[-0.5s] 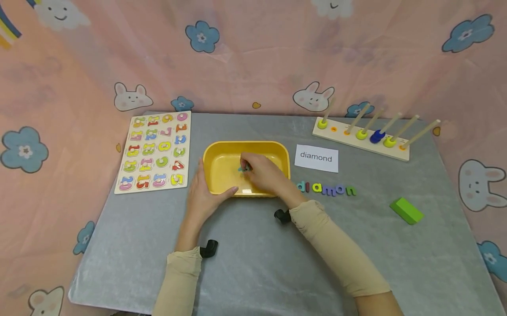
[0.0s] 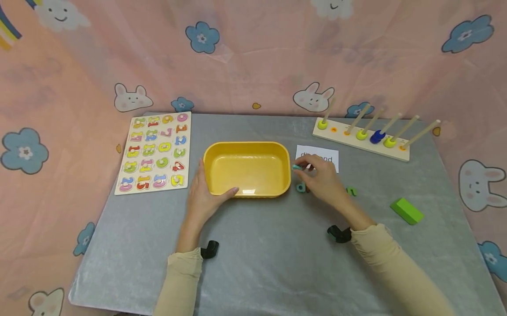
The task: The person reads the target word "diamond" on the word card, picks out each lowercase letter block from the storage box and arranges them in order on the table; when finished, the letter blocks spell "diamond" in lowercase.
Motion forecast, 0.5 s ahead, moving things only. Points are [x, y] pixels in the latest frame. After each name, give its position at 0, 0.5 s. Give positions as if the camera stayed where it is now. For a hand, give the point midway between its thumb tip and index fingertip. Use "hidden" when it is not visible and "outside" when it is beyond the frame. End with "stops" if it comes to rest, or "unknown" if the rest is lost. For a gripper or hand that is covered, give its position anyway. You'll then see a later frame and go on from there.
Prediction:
light blue letter d block: [299, 167] [359, 176]
right hand: [301, 168] [361, 175]

